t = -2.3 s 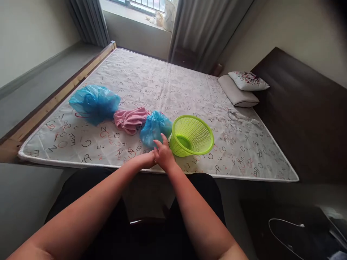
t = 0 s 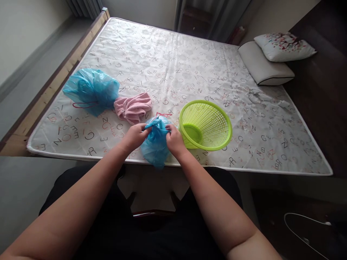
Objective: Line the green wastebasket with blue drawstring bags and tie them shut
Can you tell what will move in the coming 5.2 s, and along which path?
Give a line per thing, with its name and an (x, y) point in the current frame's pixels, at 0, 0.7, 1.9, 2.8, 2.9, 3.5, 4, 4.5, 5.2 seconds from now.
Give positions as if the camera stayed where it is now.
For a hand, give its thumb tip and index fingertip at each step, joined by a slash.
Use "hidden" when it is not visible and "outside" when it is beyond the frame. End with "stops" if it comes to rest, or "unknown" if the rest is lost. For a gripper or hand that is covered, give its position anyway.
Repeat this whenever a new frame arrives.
left hand: (152, 128)/(151, 133) (155, 131)/(154, 136) (155, 131)/(155, 133) (150, 127)/(149, 129) (151, 127)/(150, 129) (155, 129)/(154, 132) (155, 133)/(155, 134) (157, 133)/(154, 133) (149, 136)/(151, 136)
right hand: (169, 133)/(164, 128) (164, 129)/(161, 130) (157, 132)/(156, 128) (160, 132)/(161, 133) (159, 130)/(161, 130) (159, 131)/(160, 133) (158, 132)/(155, 131) (167, 128)/(166, 128) (179, 123)/(175, 124)

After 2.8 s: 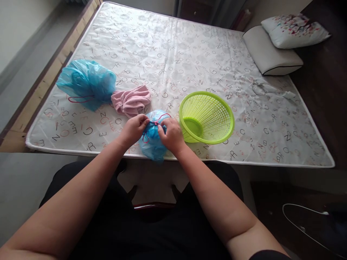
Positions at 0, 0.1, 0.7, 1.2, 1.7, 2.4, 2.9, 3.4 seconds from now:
blue drawstring bag: (155, 138) (155, 138) (155, 138) (154, 138) (155, 138) (156, 137) (155, 137) (151, 131)
left hand: (149, 121)/(148, 123) (149, 121)/(149, 123) (153, 123)/(153, 126) (154, 127)/(154, 128) (156, 127)/(153, 127) (148, 131)/(150, 131) (152, 121)/(149, 123) (123, 105)/(122, 102)
right hand: (159, 126)/(160, 127) (158, 124)/(159, 124) (158, 125)/(159, 127) (157, 126)/(153, 125) (166, 122)/(165, 122) (178, 116)/(174, 117) (159, 127)/(170, 110) (160, 124)/(168, 112)

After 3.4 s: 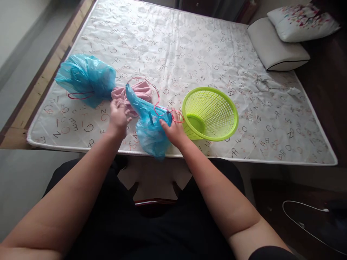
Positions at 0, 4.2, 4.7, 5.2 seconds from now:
blue drawstring bag: (152, 128) (120, 122) stops
left hand: (124, 101)/(122, 99) (107, 122)/(102, 108) (90, 95)/(90, 94) (78, 78)/(78, 78)
right hand: (161, 121)/(169, 108) (148, 163)/(148, 148) (160, 158)/(152, 154) (156, 148)/(150, 147)

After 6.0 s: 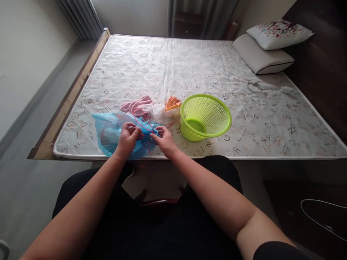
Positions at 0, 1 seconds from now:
blue drawstring bag: (118, 131) (126, 129)

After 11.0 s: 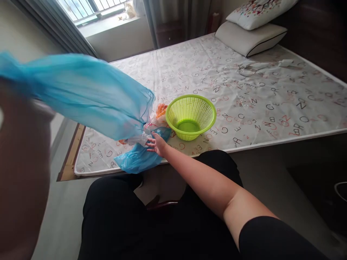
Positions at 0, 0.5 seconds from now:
orange and white plastic bag: (136, 137) (135, 124)
right hand: (152, 132)/(150, 133) (153, 129)/(152, 123)

